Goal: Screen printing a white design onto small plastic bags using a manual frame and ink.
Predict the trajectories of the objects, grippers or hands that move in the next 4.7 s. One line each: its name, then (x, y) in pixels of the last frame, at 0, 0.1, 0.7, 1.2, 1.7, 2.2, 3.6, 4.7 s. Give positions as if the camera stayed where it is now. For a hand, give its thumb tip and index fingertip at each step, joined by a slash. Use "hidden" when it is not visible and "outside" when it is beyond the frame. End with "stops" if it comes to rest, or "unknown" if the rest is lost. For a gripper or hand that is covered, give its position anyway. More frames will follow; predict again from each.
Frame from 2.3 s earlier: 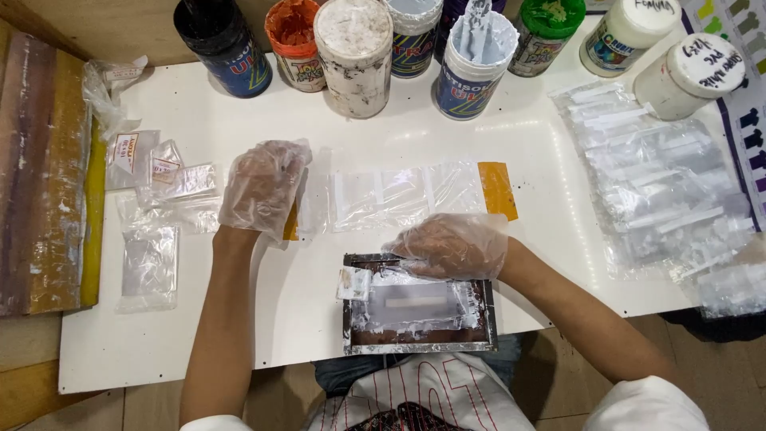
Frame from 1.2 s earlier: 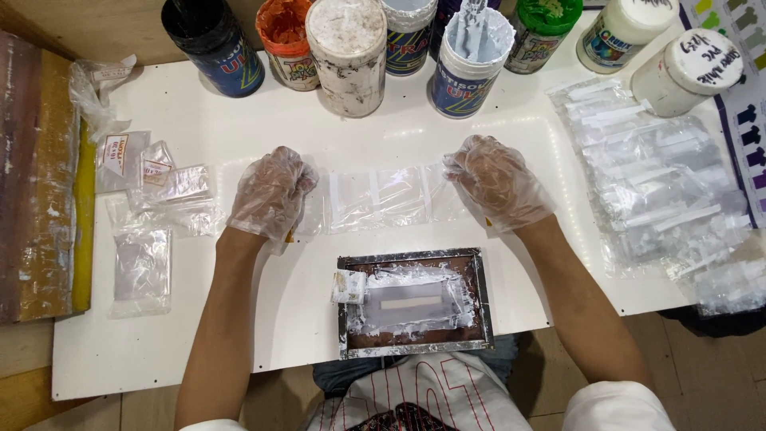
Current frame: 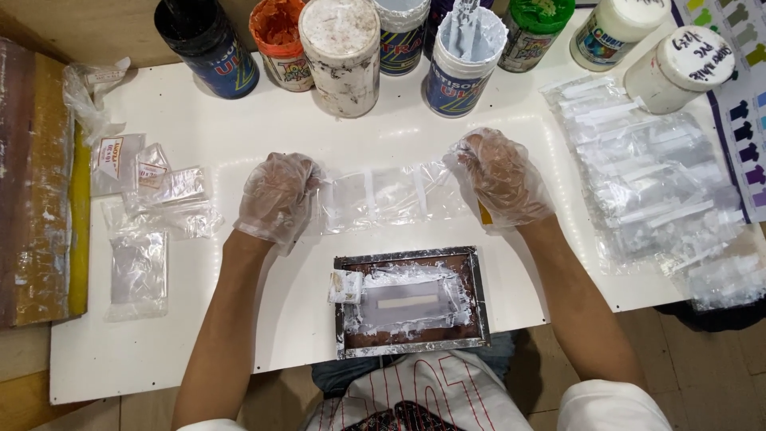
clear plastic bag strip with white printed bars: (383, 196) (383, 197) (391, 204) (395, 209) (468, 183) (543, 198) (619, 174) (639, 171)
left hand: (320, 184)/(315, 182) (322, 182)/(316, 180) (346, 186)/(357, 175) (363, 160)/(371, 156) (445, 106)/(456, 100) (521, 104)/(522, 97) (599, 75)/(616, 65) (634, 77)/(652, 44)
right hand: (458, 154)/(466, 147) (460, 158)/(465, 149) (449, 165)/(410, 143) (469, 234)/(430, 222) (560, 217)/(506, 203) (606, 221)/(588, 220) (662, 190)/(704, 180) (739, 117)/(671, 92)

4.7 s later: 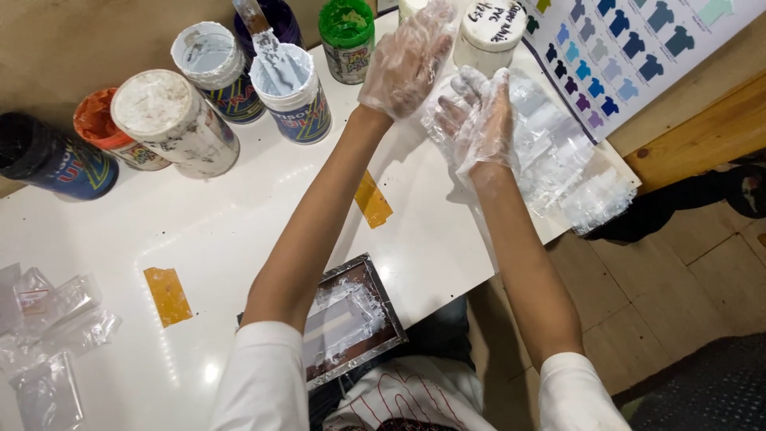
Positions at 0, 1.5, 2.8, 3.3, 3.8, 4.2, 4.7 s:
left hand: (435, 63)/(442, 30) (235, 221)/(233, 160) (128, 242)/(137, 248) outside outside (31, 323)/(30, 315) (26, 314)/(14, 330)
right hand: (509, 75)/(467, 67) (248, 148)/(222, 106) (277, 271)/(293, 249) (267, 176)/(277, 185) (276, 161)/(289, 174) (278, 161)/(297, 174) (289, 161)/(307, 172)

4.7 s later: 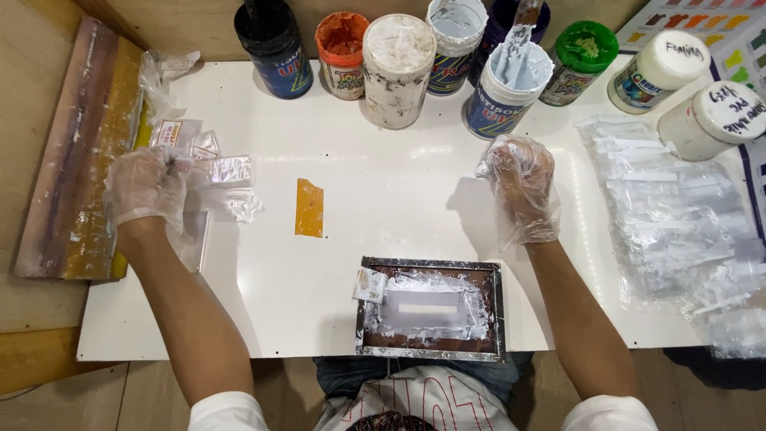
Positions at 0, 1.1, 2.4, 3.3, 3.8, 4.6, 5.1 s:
blank clear plastic bag strip: hidden hidden (395, 164) (394, 156) (379, 166) (384, 137) (501, 137)
bundle of folded clear plastic bags: (223, 177) (244, 148) (328, 123) (353, 149) (334, 126) (287, 94) (203, 140)
left hand: (192, 162)/(177, 170) (257, 130)/(245, 126) (349, 146)/(336, 95) (354, 171)/(357, 151) (339, 156)/(330, 151) (285, 122)/(287, 122) (190, 135)/(181, 136)
right hand: (488, 145)/(494, 162) (406, 168)/(419, 165) (386, 141)/(387, 135) (405, 90)/(416, 90) (401, 92)/(403, 89) (423, 105)/(424, 107) (577, 73)/(615, 72)

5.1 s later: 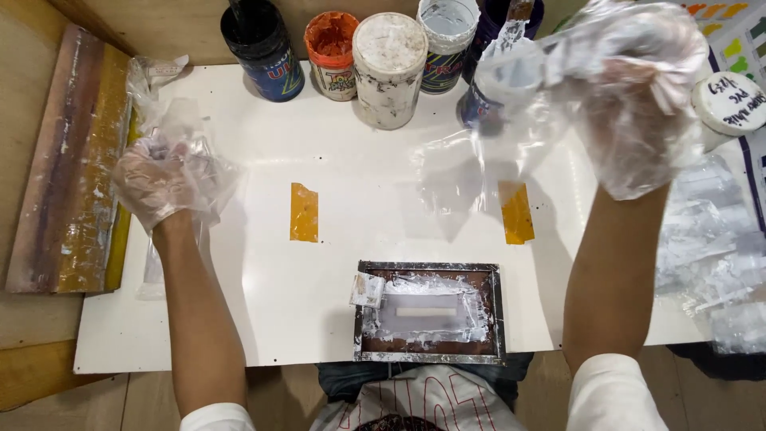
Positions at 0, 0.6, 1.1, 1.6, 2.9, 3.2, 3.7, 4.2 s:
blank clear plastic bag strip: (497, 138) (569, 128) (543, 128) (422, 197) (354, 177) (375, 181) (408, 201) (410, 211)
bundle of folded clear plastic bags: (191, 150) (192, 159) (211, 164) stops
left hand: (179, 143)/(170, 145) (169, 125)/(108, 114) (161, 125)/(125, 132) (304, 143)/(355, 132) (292, 139)/(264, 122) (307, 152)/(284, 126) (325, 191)/(321, 168) (329, 195)/(325, 180)
right hand: (574, 71)/(612, 69) (704, 73)/(657, 69) (680, 112)/(590, 98) (437, 186)/(434, 171) (419, 210)/(413, 197) (447, 194)/(427, 162) (484, 203)/(482, 181) (504, 181)/(509, 174)

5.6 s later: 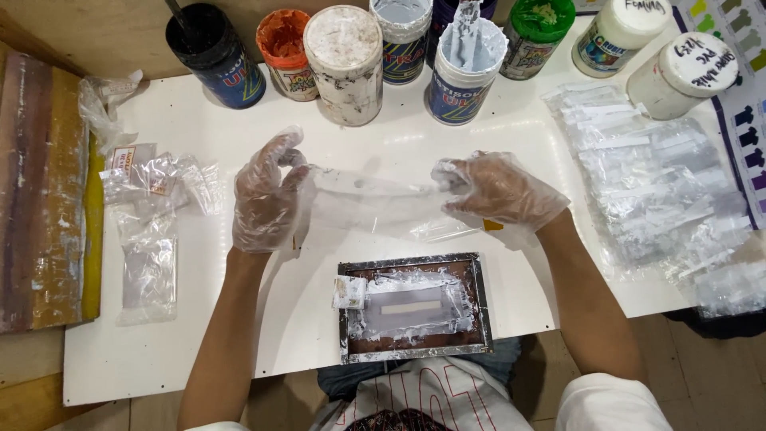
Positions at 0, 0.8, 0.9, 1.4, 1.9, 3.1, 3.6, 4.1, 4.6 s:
small ink-stained squeegee card: (349, 292) (349, 292) (349, 292) (349, 292) (349, 292) (349, 292) (349, 292) (379, 273) (413, 250)
blank clear plastic bag strip: (377, 204) (379, 207) (378, 208) (386, 203) (383, 203) (367, 192) stops
left hand: (309, 163)/(296, 135) (277, 178)/(273, 154) (282, 188)/(280, 166) (300, 190)/(294, 172) (289, 193)/(279, 175) (258, 157)/(248, 181) (301, 169)/(300, 147) (340, 218)/(326, 157) (318, 360)/(359, 274)
right hand: (438, 201)/(439, 169) (471, 185)/(464, 159) (471, 184)/(465, 158) (477, 173)/(473, 153) (477, 167)/(484, 144) (492, 140)/(498, 162) (354, 272)/(340, 271) (355, 261)/(341, 272) (423, 247)/(418, 243)

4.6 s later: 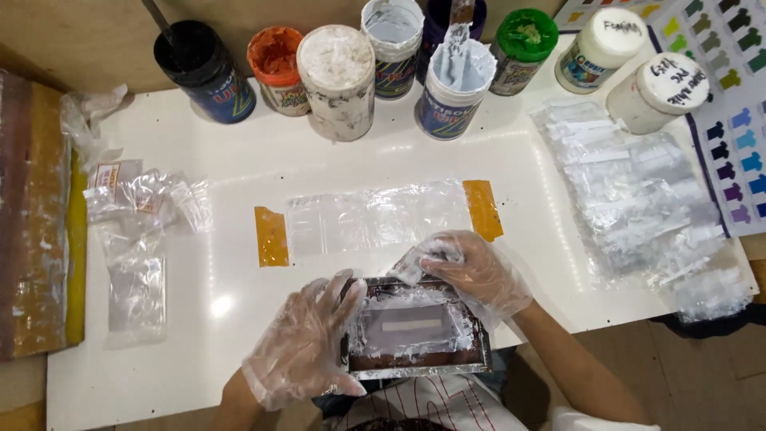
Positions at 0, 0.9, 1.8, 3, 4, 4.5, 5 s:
small screen printing frame: (414, 324) (403, 285) (377, 225) (192, 194) (372, 206) (412, 185) (411, 184)
small ink-stained squeegee card: (409, 266) (394, 257) (400, 196) (410, 139) (382, 196) (421, 176) (421, 175)
blank clear plastic bag strip: (378, 218) (378, 218) (378, 218) (378, 218) (348, 221) (336, 222) (338, 225)
left hand: (323, 384)/(360, 294) (343, 339)/(364, 242) (313, 224)/(297, 194) (152, 208)/(156, 215) (309, 192)/(308, 216) (288, 208)/(269, 201) (287, 203)/(278, 194)
right hand: (420, 262)/(415, 259) (411, 264)/(396, 252) (397, 197)/(406, 181) (426, 134)/(413, 136) (378, 189)/(386, 180) (427, 168)/(424, 165) (428, 174)/(420, 170)

